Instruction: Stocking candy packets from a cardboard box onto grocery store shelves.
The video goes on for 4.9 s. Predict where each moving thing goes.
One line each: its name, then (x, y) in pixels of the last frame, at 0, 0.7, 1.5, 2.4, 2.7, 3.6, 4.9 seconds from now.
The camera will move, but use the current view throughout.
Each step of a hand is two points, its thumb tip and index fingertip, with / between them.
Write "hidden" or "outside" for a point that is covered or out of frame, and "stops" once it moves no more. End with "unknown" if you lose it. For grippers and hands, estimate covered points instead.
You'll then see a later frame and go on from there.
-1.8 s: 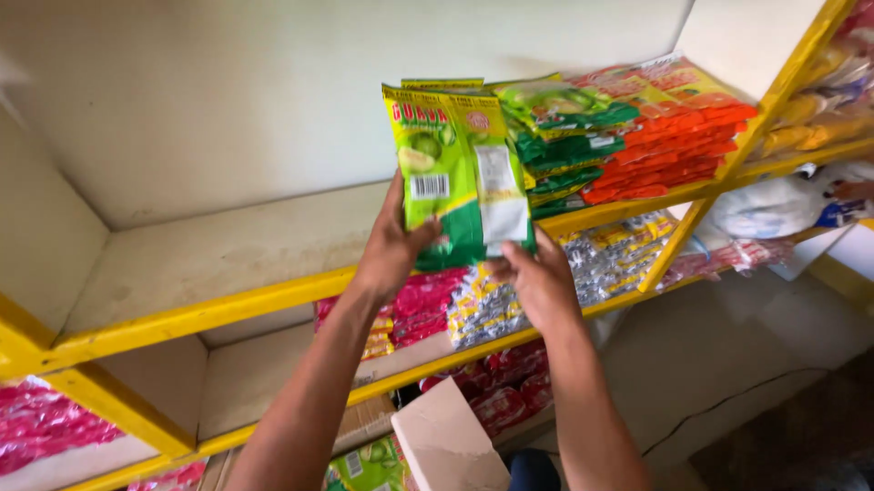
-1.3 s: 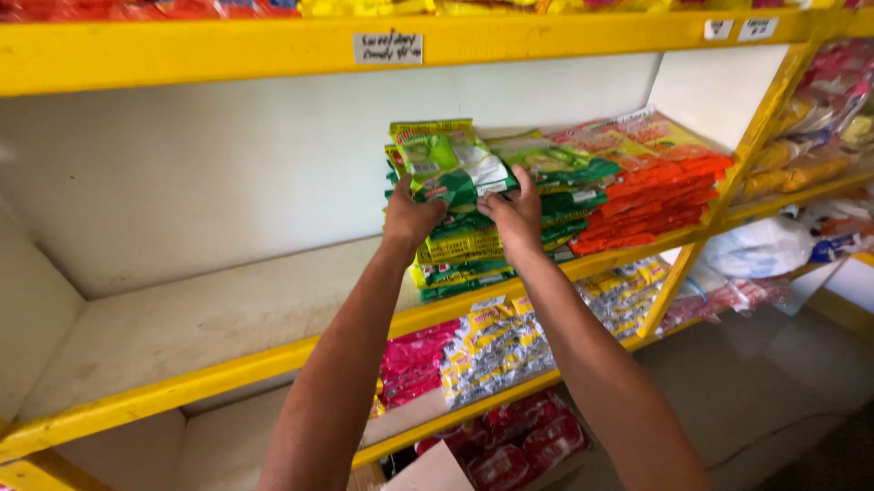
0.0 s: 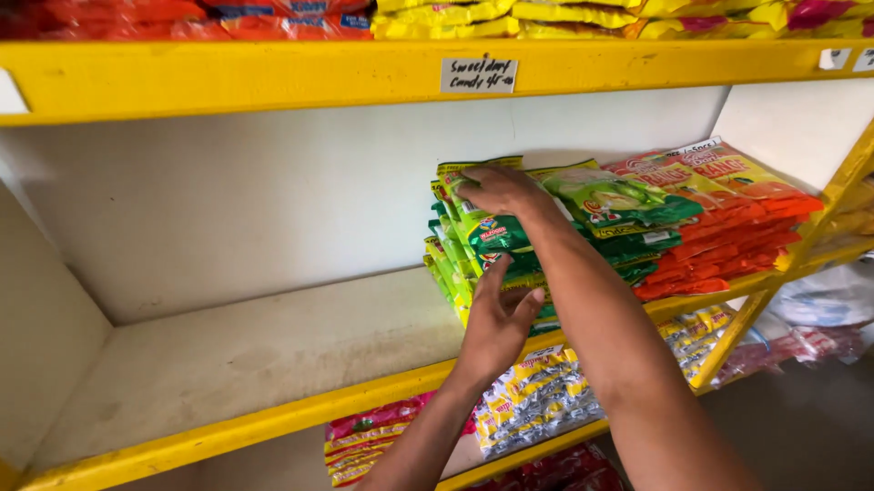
green guava candy packets: hidden hidden outside outside outside outside (534, 377)
left hand: (537, 296)/(506, 258) (517, 297)/(500, 264) outside outside outside outside (540, 480)/(503, 400)
right hand: (458, 190)/(464, 172) (474, 209)/(483, 212) outside outside outside outside (604, 462)/(591, 440)

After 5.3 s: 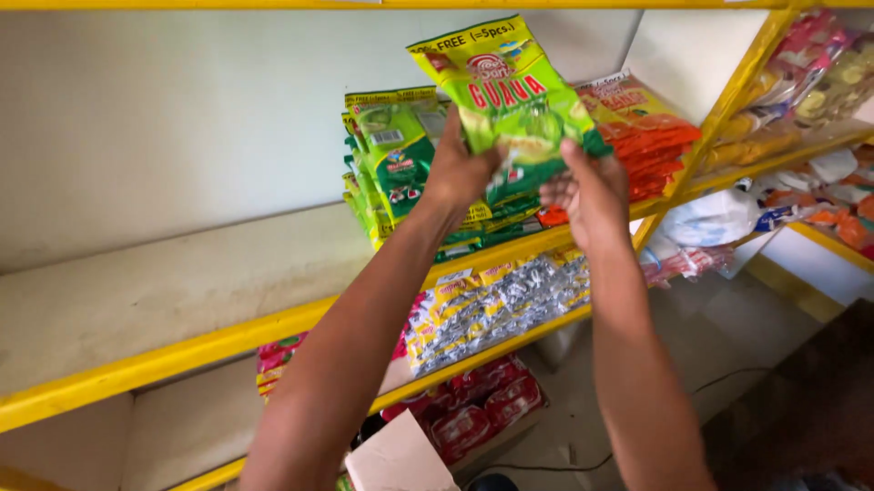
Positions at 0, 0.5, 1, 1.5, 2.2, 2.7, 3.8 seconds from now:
green guava candy packets: (508, 106) (519, 107) (492, 112) (502, 116) (532, 128) stops
left hand: (508, 147)/(484, 94) (515, 137)/(475, 98) (504, 127)/(465, 102) (446, 166)/(433, 144) (289, 423)/(297, 413) outside outside
right hand: (569, 145)/(567, 147) (573, 91)/(599, 80) (473, 97)/(477, 92) (480, 99)/(488, 98) (359, 324)/(356, 320) outside outside

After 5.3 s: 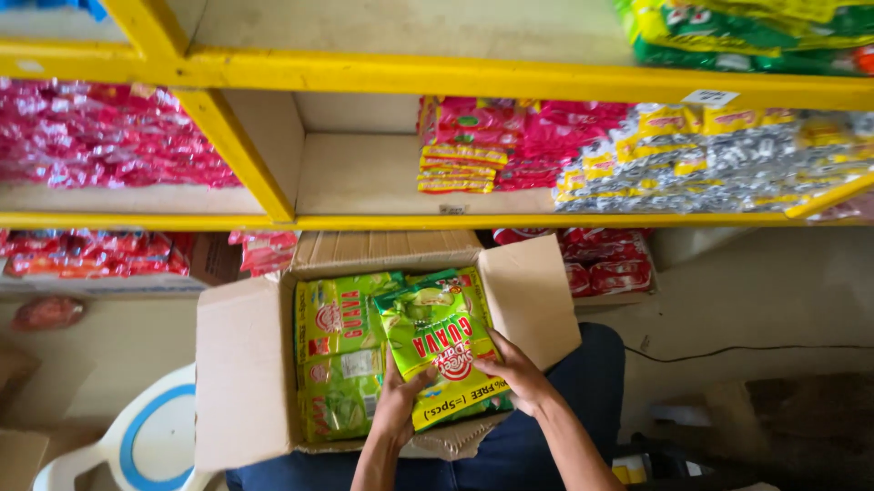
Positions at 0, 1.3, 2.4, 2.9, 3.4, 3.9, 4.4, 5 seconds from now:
green guava candy packets: (440, 344) outside outside outside outside hidden hidden hidden
left hand: (434, 370)/(412, 335) (759, 16)/outside (650, 129)/(642, 93) unknown
right hand: (473, 363)/(469, 328) outside outside outside (599, 79)/(599, 65) (450, 347)/(450, 326) (462, 378)/(461, 349) (465, 374)/(465, 332)

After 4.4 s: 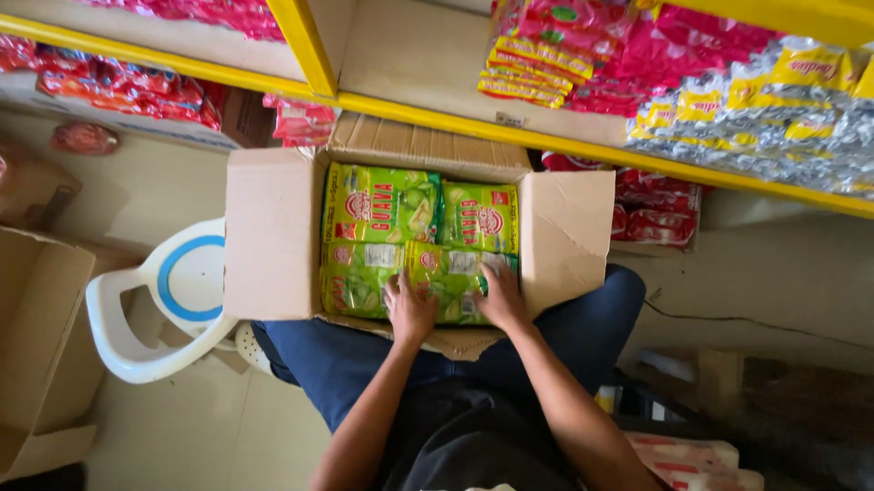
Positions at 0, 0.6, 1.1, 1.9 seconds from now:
green guava candy packets: (457, 282) (463, 285) (448, 272) (486, 251)
left hand: (434, 296)/(405, 268) (446, 290)/(447, 272) (391, 259)/(400, 257) (478, 298)/(454, 249)
right hand: (472, 294)/(479, 265) (479, 294)/(489, 251) (483, 282)/(478, 275) (520, 293)/(531, 240)

